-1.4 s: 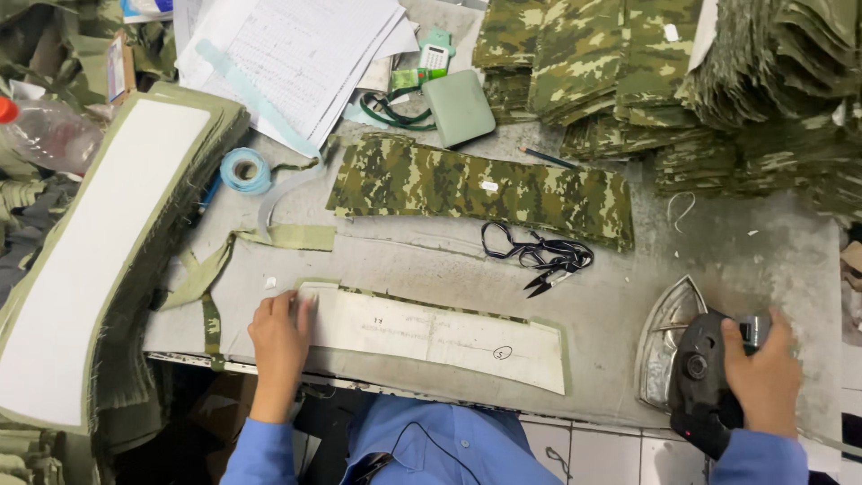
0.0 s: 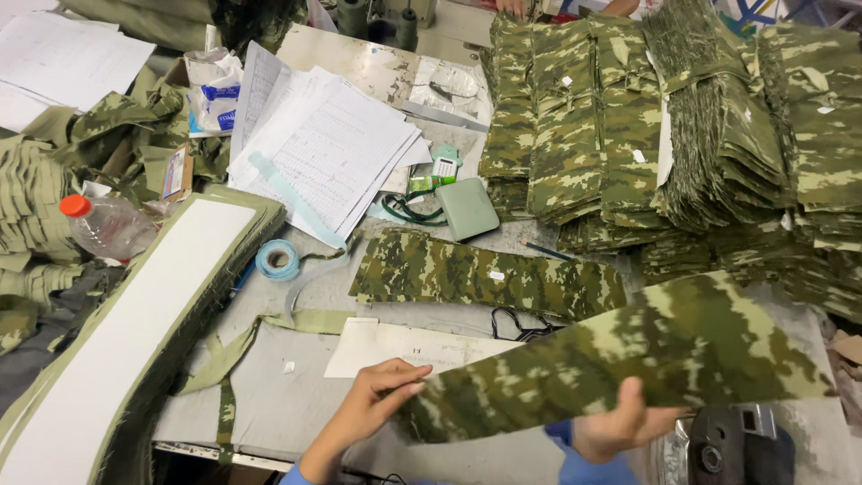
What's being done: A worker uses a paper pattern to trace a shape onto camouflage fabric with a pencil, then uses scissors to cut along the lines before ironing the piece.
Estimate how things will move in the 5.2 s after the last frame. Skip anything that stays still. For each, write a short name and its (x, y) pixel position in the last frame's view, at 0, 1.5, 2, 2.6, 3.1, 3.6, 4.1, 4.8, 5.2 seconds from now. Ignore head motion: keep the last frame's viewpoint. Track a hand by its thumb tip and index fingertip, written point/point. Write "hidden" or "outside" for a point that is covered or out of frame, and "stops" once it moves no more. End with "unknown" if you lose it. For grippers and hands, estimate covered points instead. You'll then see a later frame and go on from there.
white paper pattern: (431, 353) (431, 353) (431, 353) (431, 353) (431, 353) (431, 353) (431, 353) (431, 353) (469, 360)
blue pencil: (550, 252) (396, 268) (449, 249) (522, 279) (482, 276) (482, 274) (496, 274) (520, 228) (520, 228)
camouflage fabric piece with white backing: (613, 364) (493, 279) stops
camouflage fabric piece with white backing: (124, 344) (124, 344) (124, 344) (124, 344) (122, 342) (134, 331) (125, 336) (427, 433) (456, 395)
light blue label tape strip: (303, 283) (343, 251) (304, 278) (291, 312) stops
small white sticker: hidden (338, 279) (390, 274) (448, 268) stops
left hand: (418, 388)/(431, 368) (341, 280)/(345, 273) (310, 283)/(309, 272) (441, 309)/(438, 271) (149, 329)/(109, 331) (129, 351)/(75, 362) (127, 351)/(54, 365) (385, 411)/(372, 398) (354, 344)/(339, 328)
right hand: (631, 381)/(692, 359) (390, 288)/(375, 288) (437, 259)/(434, 259) (510, 242)/(490, 249) (452, 266)/(460, 272) (454, 262)/(461, 271) (466, 262)/(468, 264) (509, 429)/(510, 418) (565, 427)/(576, 406)

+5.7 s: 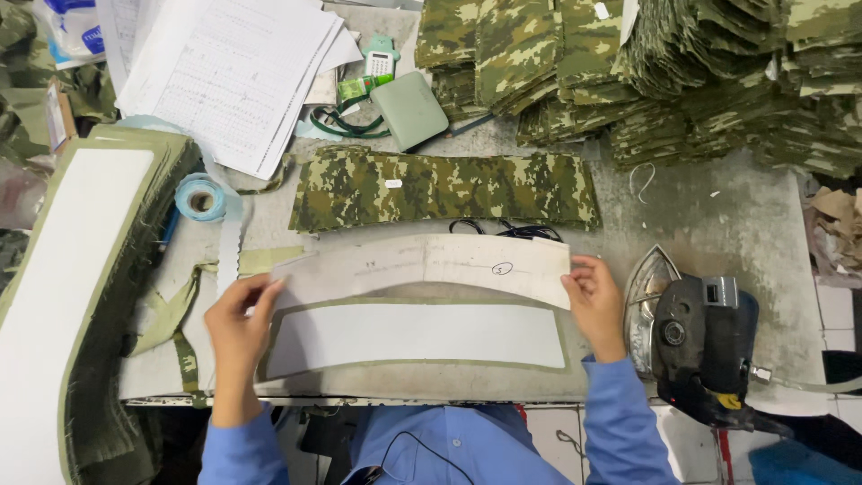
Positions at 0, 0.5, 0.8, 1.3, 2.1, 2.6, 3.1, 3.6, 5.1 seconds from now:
white paper pattern: (424, 261) (422, 336) (420, 335) (432, 332) (423, 335) (420, 337) (428, 333) (419, 339) (420, 339)
black thread snips with cord: (532, 232) (532, 232) (532, 232) (511, 254) (289, 277) (289, 274) (382, 272) (526, 276) (528, 255)
camouflage fabric piece with white backing: (418, 335) (418, 335) (418, 335) (418, 335) (418, 335) (418, 335) (418, 335) (418, 335) (417, 304)
left hand: (281, 284)/(272, 279) (291, 329)/(285, 330) (292, 326)/(285, 328) (290, 329)/(286, 325) (289, 324)/(290, 323) (287, 323)/(289, 321) (292, 330)/(289, 321) (498, 310)/(499, 308) (504, 318)/(513, 309)
right hand: (567, 277)/(578, 257) (554, 341)/(551, 331) (554, 339)/(548, 331) (531, 259)/(521, 249) (323, 291)/(334, 260) (317, 295)/(329, 264) (403, 293)/(418, 259) (519, 301)/(530, 272) (703, 293)/(722, 282)

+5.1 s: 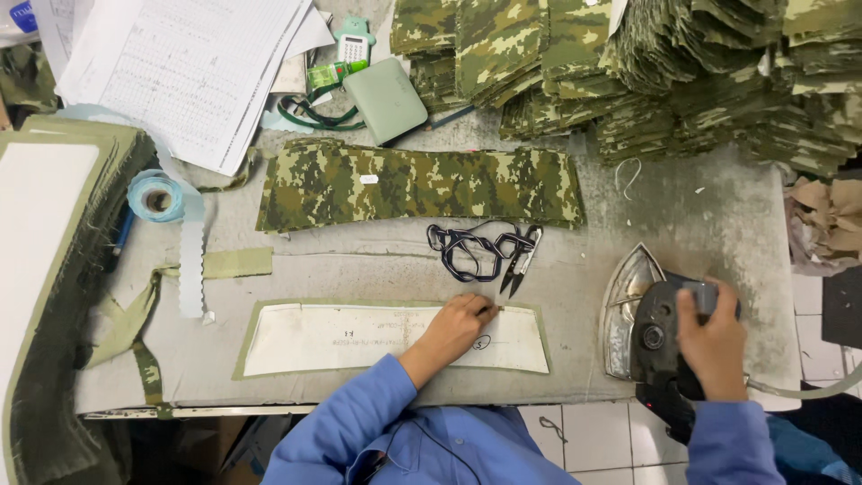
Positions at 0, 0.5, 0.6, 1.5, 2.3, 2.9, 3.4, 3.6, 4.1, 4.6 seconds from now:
black steam iron: (667, 337) (555, 355) (537, 349) (380, 322) (384, 341) (672, 339) (630, 279) stops
white paper pattern: (401, 338) (386, 336) (380, 335) (335, 342) (328, 350) (407, 338) (408, 271) (403, 267) (345, 281) (345, 281)
camouflage fabric piece with white backing: (397, 304) (387, 302) (385, 303) (325, 306) (325, 306) (408, 306) (391, 339) (397, 330) (519, 258) (443, 180)
left hand: (487, 317)/(496, 308) (470, 317)/(473, 309) (458, 317)/(460, 308) (308, 311)/(315, 299) (305, 334)/(298, 312) (272, 326)/(259, 316) (219, 321)/(203, 294) (270, 329)/(237, 318) (347, 302)/(361, 286) (334, 145)/(334, 145)
right hand: (686, 295)/(705, 282) (540, 340)/(554, 306) (526, 340)/(535, 306) (359, 325)/(364, 290) (352, 357)/(362, 318) (694, 291)/(733, 270) (440, 254)/(438, 249) (405, 280)/(400, 257) (495, 281)/(555, 253) (541, 170)/(564, 143)

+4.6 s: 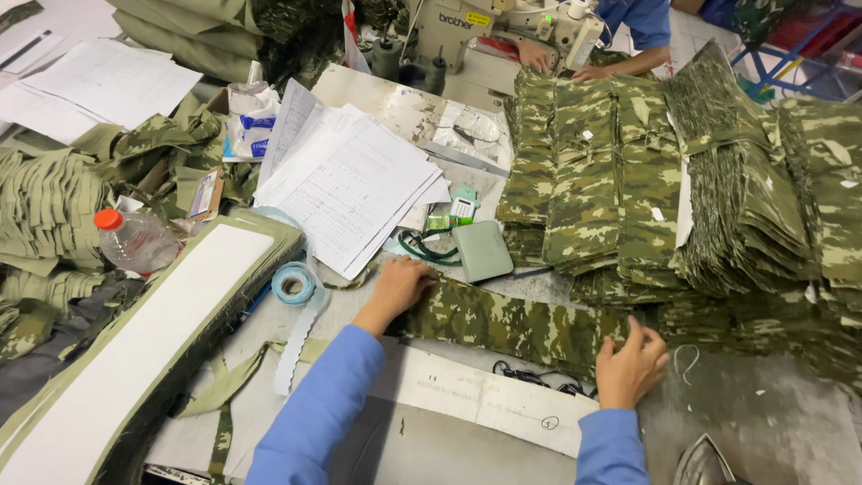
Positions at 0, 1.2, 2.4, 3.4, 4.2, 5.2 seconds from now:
blue pencil: (533, 272) (375, 359) (501, 322) (548, 292) (537, 293) (537, 293)
camouflage fabric piece with white backing: (128, 357) (128, 357) (128, 357) (128, 357) (128, 357) (381, 476)
light blue label tape strip: (296, 344) (324, 302) (325, 366) stops
small white sticker: hidden (345, 340) (462, 315) stops
left hand: (433, 279)/(432, 279) (347, 347)/(350, 341) (269, 476)/(275, 463) (297, 477)/outside outside outside
right hand: (607, 340)/(629, 321) (347, 344)/(350, 337) (470, 312)/(478, 318) (521, 273)/(517, 278) (394, 421)/(395, 423) outside

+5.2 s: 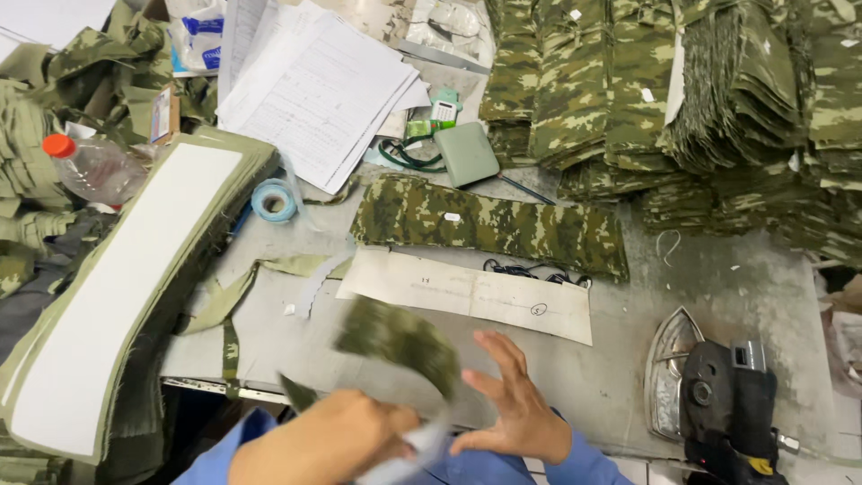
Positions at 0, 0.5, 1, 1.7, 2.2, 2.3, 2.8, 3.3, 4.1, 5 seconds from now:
white paper pattern: (471, 295) (470, 298) (471, 366) (472, 375) (473, 376) (472, 379) (460, 375) stops
black thread snips with cord: (559, 278) (559, 278) (559, 278) (559, 278) (544, 297) (511, 305) (386, 308) (402, 301) (574, 331) (582, 314)
camouflage fabric piece with white backing: (384, 364) (474, 347) (474, 347) (474, 347) (474, 347) (474, 347) (474, 347) (474, 347) (458, 349) (460, 348)
left hand: (412, 458)/(407, 445) (365, 293)/(343, 271) (343, 343)/(341, 347) (344, 356)/(339, 354) (346, 354)/(344, 351) (345, 354)/(345, 351) (345, 356)/(345, 351) (344, 355)/(345, 353) (547, 357)/(547, 359) (549, 369)/(553, 362)
right hand: (450, 454)/(464, 373) (564, 317)/(588, 302) (601, 389)/(603, 372) (593, 346)/(579, 329) (561, 296)/(549, 297) (514, 307)/(509, 308) (383, 326)/(397, 298) (398, 312)/(412, 286) (564, 355)/(574, 328) (737, 365)/(773, 342)

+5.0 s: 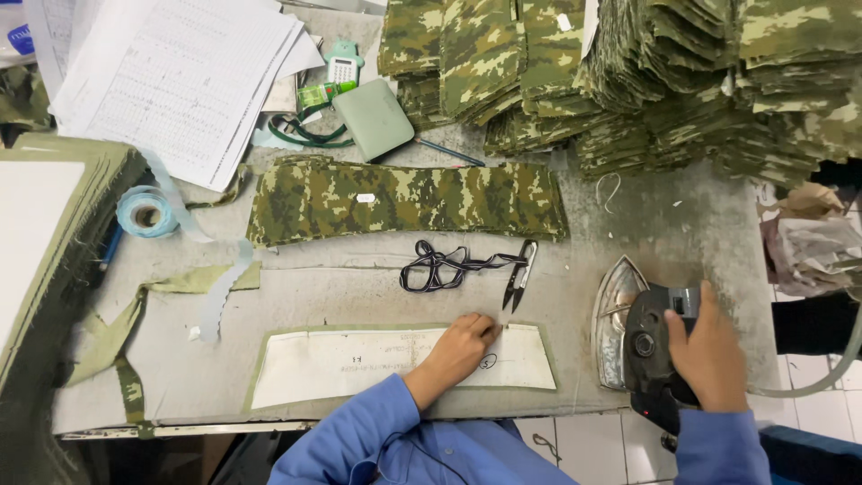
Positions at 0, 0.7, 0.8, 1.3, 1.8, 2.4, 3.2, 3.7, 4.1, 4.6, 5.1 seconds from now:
black steam iron: (657, 346) (551, 374) (543, 370) (453, 351) (409, 351) (361, 366) (643, 341) stops
white paper pattern: (404, 361) (398, 364) (394, 365) (392, 364) (382, 363) (338, 373) (410, 365) (415, 275) stops
camouflage fabric piece with white backing: (401, 329) (393, 330) (392, 331) (385, 332) (354, 331) (317, 336) (410, 333) (411, 354) (364, 340) (429, 199) (422, 198)
left hand: (493, 338)/(497, 329) (470, 341)/(479, 332) (463, 340)/(469, 333) (366, 346)/(379, 338) (324, 334)/(317, 336) (310, 364)/(313, 326) (287, 379)/(289, 371) (275, 366)/(251, 347) (330, 343)/(336, 333) (343, 179)/(332, 173) (218, 218)/(200, 235)
right hand: (671, 312)/(706, 283) (548, 368)/(550, 327) (542, 364)/(543, 325) (449, 358)/(435, 315) (411, 351)/(401, 308) (351, 371)/(344, 329) (538, 332)/(551, 296) (376, 311)/(372, 278) (341, 365)/(348, 334) (549, 197)/(570, 183) (459, 151)/(458, 141)

